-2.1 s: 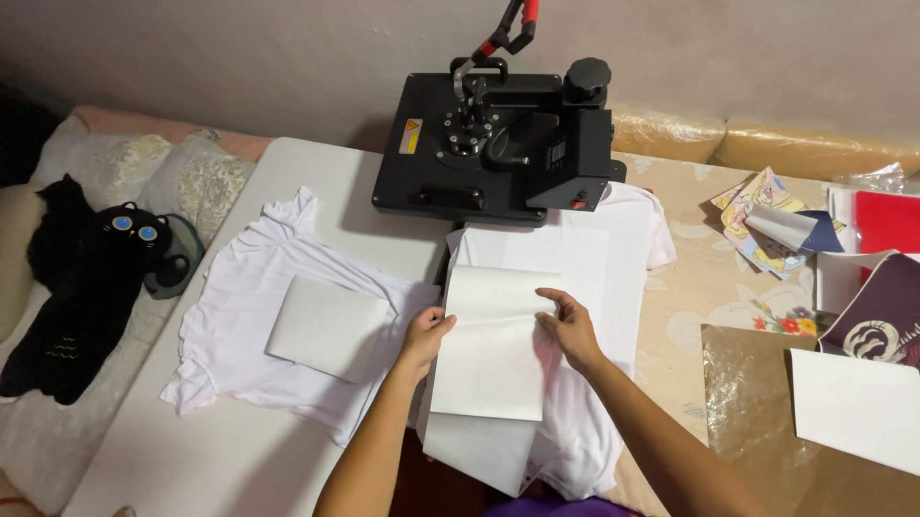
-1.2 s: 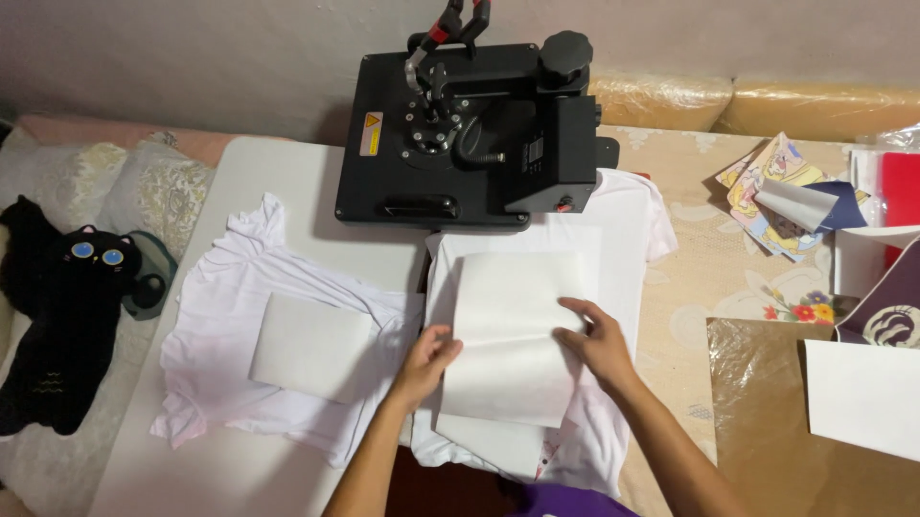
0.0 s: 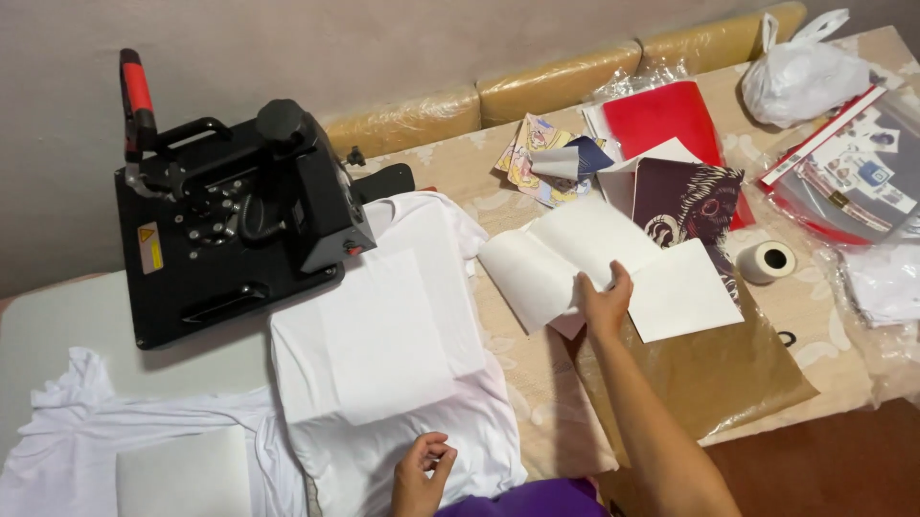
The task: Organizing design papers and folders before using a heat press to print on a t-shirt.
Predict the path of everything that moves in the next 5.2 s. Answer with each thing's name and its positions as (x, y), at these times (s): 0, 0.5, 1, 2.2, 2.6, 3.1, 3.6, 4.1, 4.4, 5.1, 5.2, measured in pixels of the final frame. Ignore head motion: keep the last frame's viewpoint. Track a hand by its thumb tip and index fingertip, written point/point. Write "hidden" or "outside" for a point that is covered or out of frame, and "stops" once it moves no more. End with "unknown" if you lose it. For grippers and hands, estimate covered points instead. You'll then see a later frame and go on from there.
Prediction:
creased white transfer sheets: (561, 261) (561, 272) (591, 260) (611, 247) (625, 194) (647, 158) (647, 158) (647, 158) (647, 158) hidden hidden
purple animal print sheets with white backs: (683, 251) (683, 251) (683, 251) (681, 247) (661, 249) (648, 249) (620, 306) (612, 298) (570, 205) (527, 184) (527, 184)
brown teflon sheet: (687, 352) (687, 352) (687, 352) (687, 352) (687, 352) (687, 352) (687, 352) (687, 352) (687, 352) (662, 349) (662, 347)
left hand: (453, 452)/(448, 442) (438, 450)/(434, 440) (385, 475)/(384, 470) (571, 292)/(571, 263) (512, 217)/(523, 187) (572, 268)/(559, 245) (617, 323)/(631, 310) (590, 308)/(573, 296) (542, 177)/(522, 161) (516, 198)/(487, 190) (546, 268)/(524, 267)
right hand: (584, 274)/(616, 263) (512, 339)/(501, 316) (558, 324)/(547, 300) (736, 314)/(766, 295) (712, 307)/(745, 295) (693, 313)/(704, 315) (686, 372)/(691, 374) (675, 355)/(670, 334) (672, 358)/(667, 345) (763, 406)/(784, 408) (778, 390)/(803, 403)

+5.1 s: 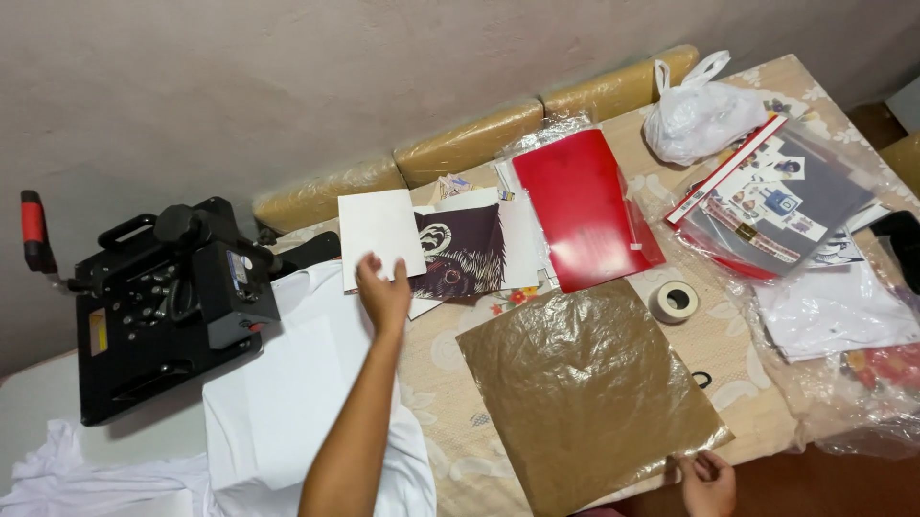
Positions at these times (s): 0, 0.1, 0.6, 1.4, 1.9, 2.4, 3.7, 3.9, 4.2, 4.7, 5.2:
brown teflon sheet: (589, 392) (593, 392) (616, 414) outside outside outside (256, 409) (255, 398) (265, 389) (266, 383) (281, 375)
left hand: (401, 264)/(376, 258) (442, 326)/(424, 325) (548, 451)/(533, 449) outside outside outside (224, 419)/(215, 407) (227, 410)/(217, 399) (227, 402)/(220, 397) (223, 394)/(215, 395) (213, 397)/(206, 399)
right hand: (677, 453)/(701, 453) (690, 434)/(721, 446) (721, 407)/(721, 416) outside (419, 512)/(436, 485) outside (375, 356)/(380, 359) (371, 348)/(380, 348) (374, 339)/(382, 338) (372, 342)/(382, 335) (378, 344)/(384, 334)

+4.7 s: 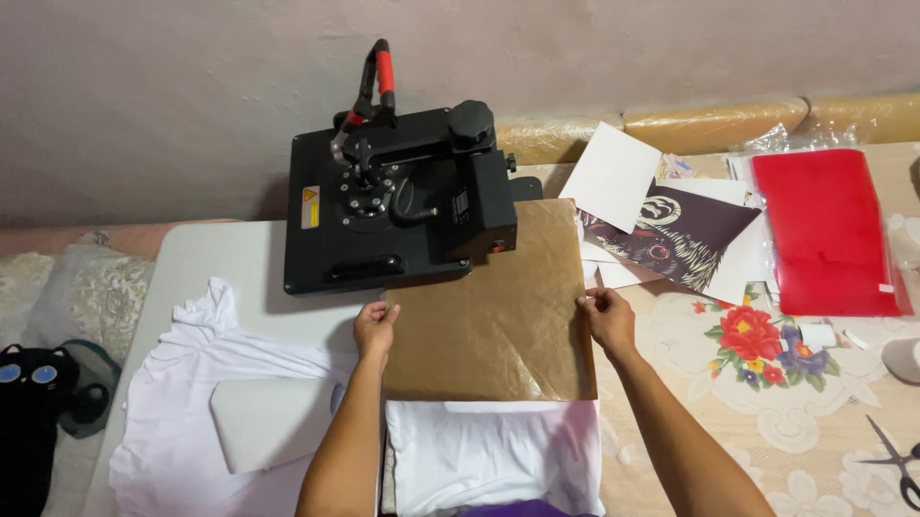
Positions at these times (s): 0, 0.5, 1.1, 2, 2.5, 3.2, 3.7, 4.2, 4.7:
brown teflon sheet: (489, 304) (488, 308) (502, 296) (573, 332) stops
black heat press with red handle: (385, 201) (385, 201) (385, 201) (385, 201) (391, 198) (435, 261) (459, 264) stops
blue print sheet with white back: (273, 422) (273, 422) (273, 422) (273, 422) (273, 422) (273, 422) (321, 307) (365, 325) (315, 304)
left hand: (399, 303)/(388, 301) (393, 302)/(382, 302) (408, 310)/(387, 317) (369, 288)/(348, 265) (386, 277)/(382, 258) (524, 332)/(498, 287) (316, 351)/(302, 344) (337, 367)/(318, 303) (240, 334)/(245, 323)
right hand: (579, 298)/(586, 294) (584, 302)/(587, 294) (595, 333)/(593, 327) (635, 400)/(641, 388) (604, 457)/(608, 451) (642, 417)/(643, 410) (622, 412)/(626, 404) (614, 476)/(625, 469) (574, 486)/(578, 480)

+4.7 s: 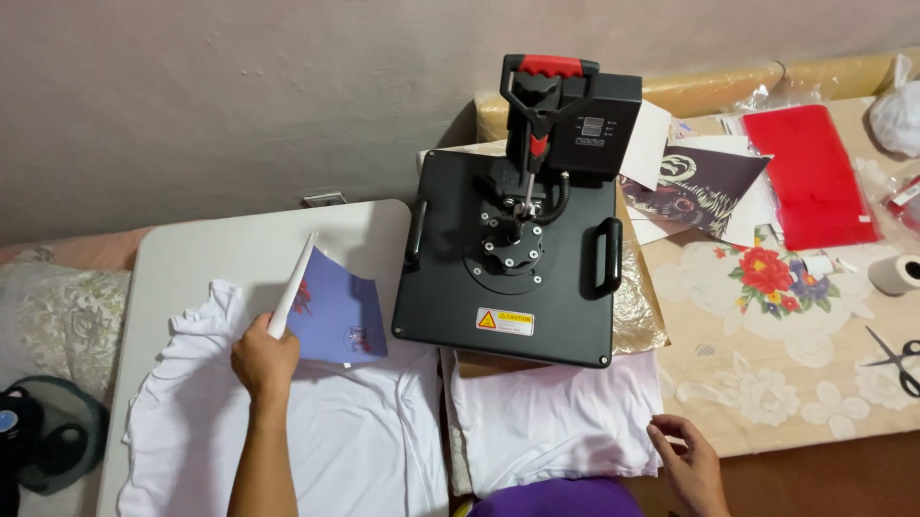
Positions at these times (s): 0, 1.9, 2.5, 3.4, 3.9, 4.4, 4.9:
black-handled scissors: (897, 360) (897, 360) (897, 360) (885, 368) (871, 380) (867, 382) (861, 329)
left hand: (280, 337)/(282, 325) (409, 497)/(374, 476) (649, 411)/(650, 409) (748, 386)/(737, 369) (740, 404)/(729, 385) (739, 414)/(728, 395) (738, 422)/(724, 398)
right hand: (653, 432)/(652, 426) (670, 509)/(667, 500) (727, 456)/(722, 452) (880, 378)/(893, 352) (886, 386)/(887, 385) (871, 400)/(876, 381) (870, 338)/(879, 329)

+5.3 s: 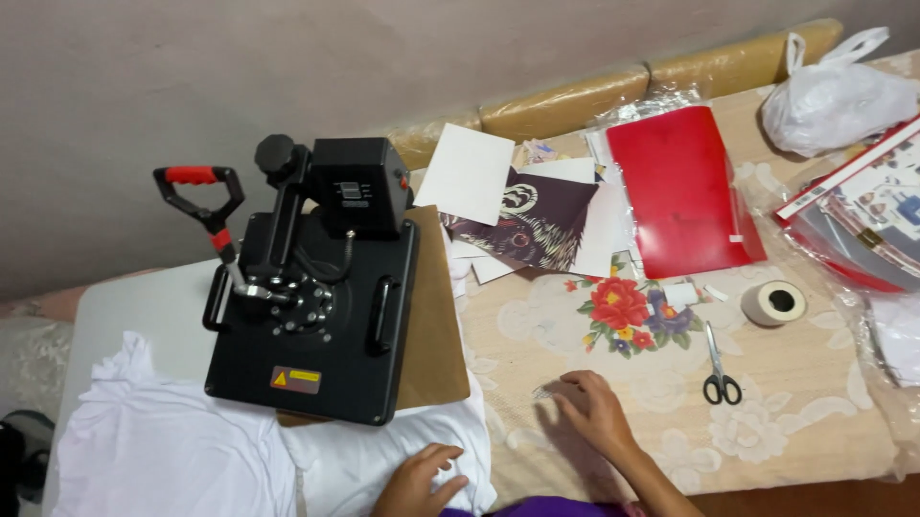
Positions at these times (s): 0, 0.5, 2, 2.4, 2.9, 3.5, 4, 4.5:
black heat press with red handle: (316, 302) (320, 305) (346, 304) (262, 317) (275, 317) stops
left hand: (464, 480)/(463, 453) (221, 319)/(193, 305) (254, 351)/(240, 337) (209, 269)/(172, 251) (271, 137)/(265, 175) (264, 146)/(265, 174) stops
right hand: (555, 395)/(560, 381) (409, 387)/(417, 367) (388, 223)/(375, 181) (389, 253)/(387, 204) (405, 281)/(424, 247) stops

